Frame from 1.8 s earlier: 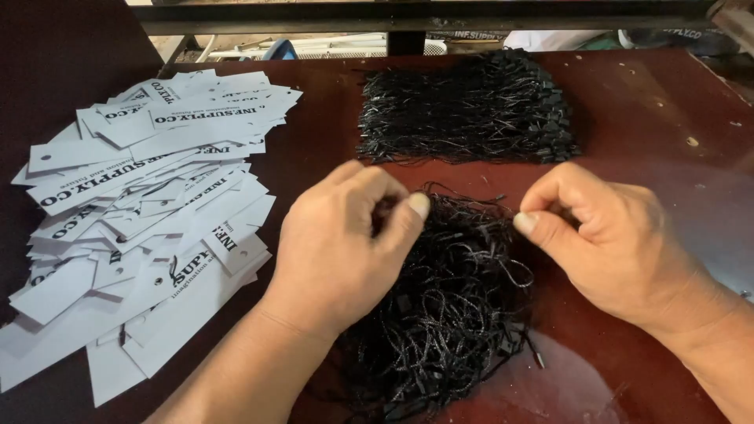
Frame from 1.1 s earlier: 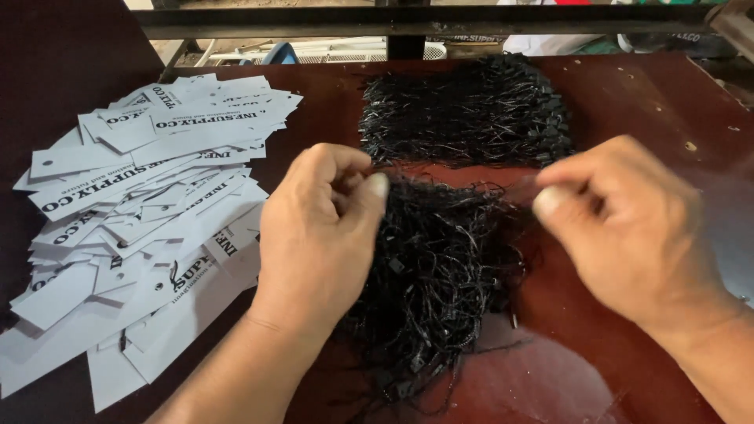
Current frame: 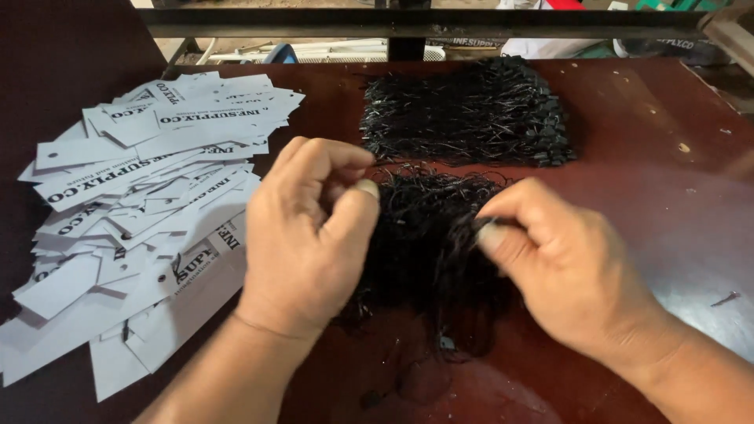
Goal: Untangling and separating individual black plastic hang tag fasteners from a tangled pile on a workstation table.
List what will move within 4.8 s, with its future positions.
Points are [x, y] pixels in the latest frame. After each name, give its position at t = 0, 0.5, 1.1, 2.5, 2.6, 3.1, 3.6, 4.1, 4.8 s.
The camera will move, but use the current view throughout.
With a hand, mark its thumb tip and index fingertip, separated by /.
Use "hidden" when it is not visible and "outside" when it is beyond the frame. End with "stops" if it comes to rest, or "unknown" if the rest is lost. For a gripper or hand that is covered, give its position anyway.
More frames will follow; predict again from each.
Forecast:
tangled pile of black tag fasteners: [434, 257] [452, 246] [451, 249] [447, 246] [443, 245] [439, 247] [446, 248] stops
left hand: [355, 189]/[374, 179] [415, 244]/[410, 231] [419, 225]/[436, 214] [388, 198]/[405, 191] [364, 173]/[385, 168] [300, 179]/[339, 162] [362, 237]/[358, 247] [361, 270]/[350, 258] [370, 222]/[368, 234]
right hand: [488, 235]/[489, 225] [518, 208]/[506, 224] [479, 235]/[470, 216] [428, 338]/[451, 312] [438, 295]/[467, 306] [506, 214]/[507, 202] [499, 217]/[503, 188] [501, 219]/[501, 196] [503, 210]/[494, 202]

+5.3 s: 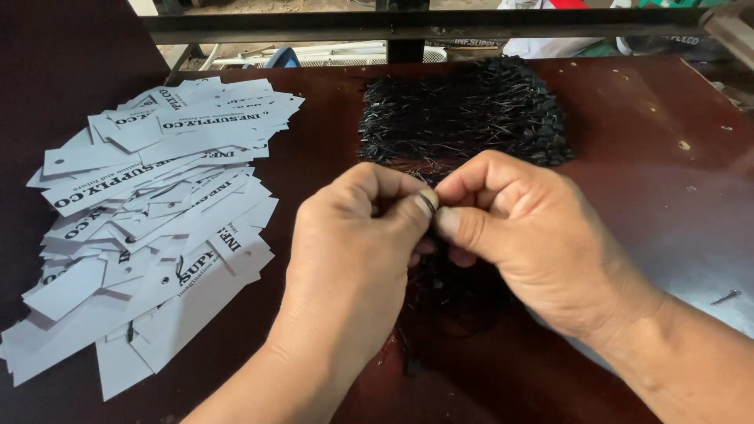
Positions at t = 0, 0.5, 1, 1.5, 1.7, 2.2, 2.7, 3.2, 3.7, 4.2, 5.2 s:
tangled pile of black tag fasteners: [450, 261] [445, 244] [452, 243] [461, 242] [462, 244] [464, 262] [456, 284] [448, 307] [463, 303] [440, 297] [440, 297]
black string tag fastener: hidden hidden hidden hidden hidden hidden [527, 238] [493, 212] [559, 158] [527, 170] [463, 168]
left hand: [425, 197]/[431, 210] [373, 208]/[387, 220] [341, 211]/[334, 168] [355, 255]/[351, 279] [450, 231]/[415, 165] [420, 314]/[413, 299] [372, 318]/[360, 309] [527, 239]/[498, 200] [446, 230]/[442, 240] [567, 192]/[547, 169] [366, 171]/[361, 185]
right hand: [436, 218]/[435, 207] [477, 190]/[479, 173] [497, 192]/[475, 168] [495, 170]/[482, 167] [490, 189]/[461, 179] [528, 241]/[519, 230] [568, 219]/[554, 205] [500, 200]/[504, 187] [671, 104]/[666, 87] [538, 155]/[521, 140] [562, 170]/[554, 182]

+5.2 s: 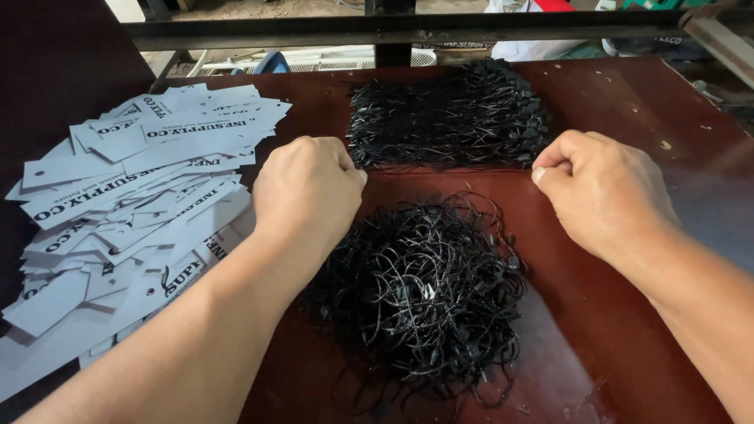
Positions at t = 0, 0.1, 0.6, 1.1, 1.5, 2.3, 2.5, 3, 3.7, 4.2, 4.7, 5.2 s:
tangled pile of black tag fasteners: [418, 294] [418, 294] [418, 294] [418, 294] [418, 294] [421, 293] [421, 296] [423, 310] [437, 303] [413, 299] stops
black string tag fastener: hidden hidden hidden hidden hidden hidden [508, 229] [506, 218] [512, 178] [544, 178] [451, 173] [454, 167]
left hand: [353, 175]/[349, 189] [351, 171]/[347, 184] [353, 159]/[343, 170] [376, 141]/[362, 179] [395, 202]/[382, 218] [387, 210]/[386, 218] [388, 207]/[384, 220] [467, 184]/[449, 142] [420, 195]/[450, 206] [522, 199]/[523, 230] [344, 176]/[352, 197] [361, 166]/[360, 177]
right hand: [547, 170]/[540, 183] [545, 168]/[540, 176] [542, 161]/[543, 170] [538, 158]/[534, 147] [496, 204]/[507, 218] [507, 245]/[509, 246] [532, 227]/[529, 223] [524, 213]/[520, 191] [586, 161]/[582, 144] [567, 151]/[574, 134] [545, 174]/[541, 175] [546, 160]/[544, 158]

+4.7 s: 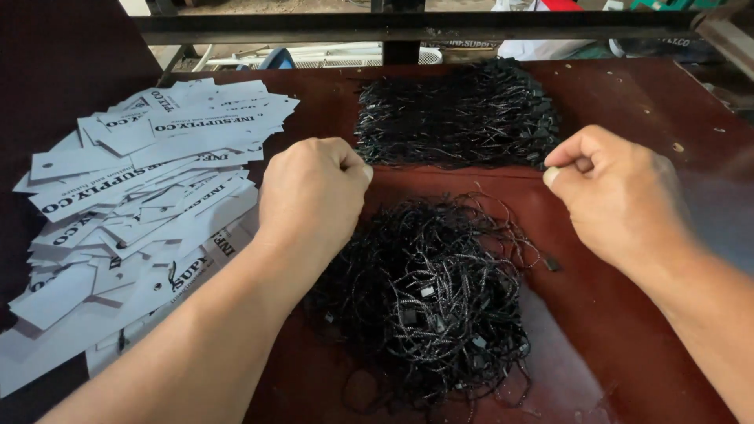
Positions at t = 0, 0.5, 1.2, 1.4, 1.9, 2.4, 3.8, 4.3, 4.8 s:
tangled pile of black tag fasteners: [419, 299] [419, 299] [419, 299] [419, 299] [441, 299] [445, 294] [449, 290] [451, 290] [464, 302]
left hand: [352, 173]/[359, 194] [368, 163]/[367, 174] [363, 153]/[361, 167] [356, 138]/[350, 155] [434, 210]/[406, 222] [414, 179]/[408, 194] [385, 242]/[370, 255] [382, 235]/[390, 246] [430, 225]/[441, 220]
right hand: [555, 174]/[550, 175] [555, 160]/[553, 158] [559, 152]/[555, 163] [575, 143]/[571, 149] [501, 234]/[509, 246] [501, 244]/[504, 240] [509, 235]/[506, 228] [507, 234]/[506, 227] [455, 203]/[443, 199]

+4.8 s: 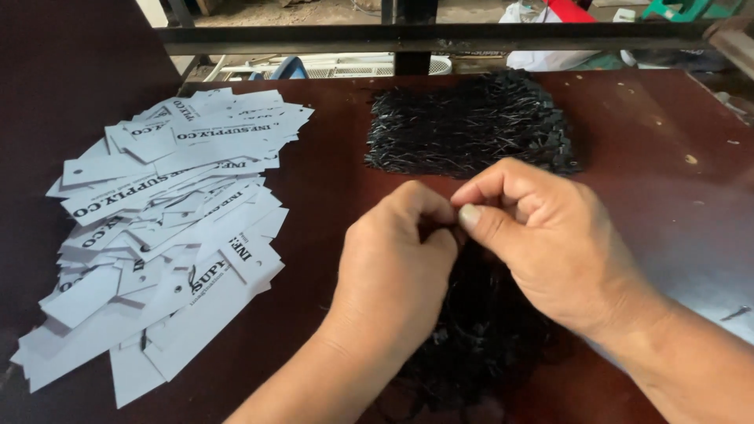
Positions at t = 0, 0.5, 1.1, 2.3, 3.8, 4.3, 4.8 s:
tangled pile of black tag fasteners: [474, 312] [460, 316] [461, 318] [471, 314] [445, 307] stops
black string tag fastener: hidden hidden hidden [467, 229] [502, 160] [476, 165] [469, 162]
left hand: [441, 236]/[452, 231] [439, 215]/[446, 218] [448, 218]/[450, 219] [423, 261]/[446, 250] [397, 162]/[408, 190] [370, 160]/[380, 175] [374, 154]/[377, 165]
right hand: [466, 215]/[454, 211] [481, 226]/[471, 221] [468, 223]/[479, 238] [487, 226]/[485, 216] [609, 156]/[604, 159] [580, 167]/[577, 174] [563, 161]/[563, 161]

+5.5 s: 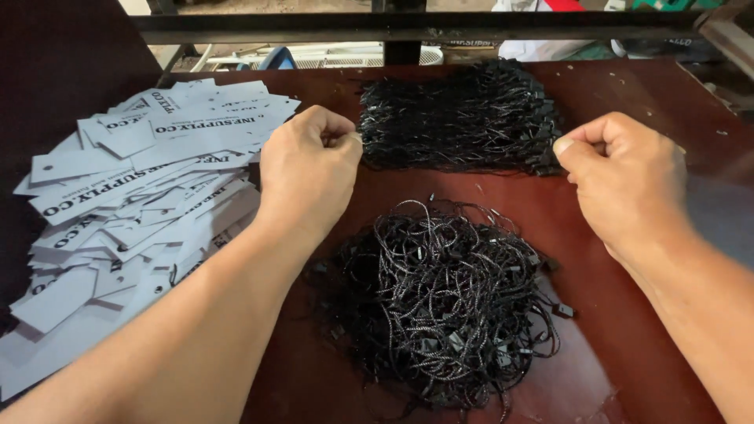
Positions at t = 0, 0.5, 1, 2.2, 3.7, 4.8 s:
black string tag fastener: hidden hidden [525, 225] [571, 135] [542, 208] [566, 106]
left hand: [343, 143]/[359, 143] [439, 212]/[413, 227] [425, 206]/[413, 219] [492, 176]/[496, 192] [426, 143]/[435, 129] [482, 132]/[476, 146]
right hand: [569, 147]/[563, 156] [491, 227]/[498, 236] [536, 193]/[520, 186] [633, 107]/[635, 103] [586, 163]/[586, 159] [651, 84]/[659, 63]

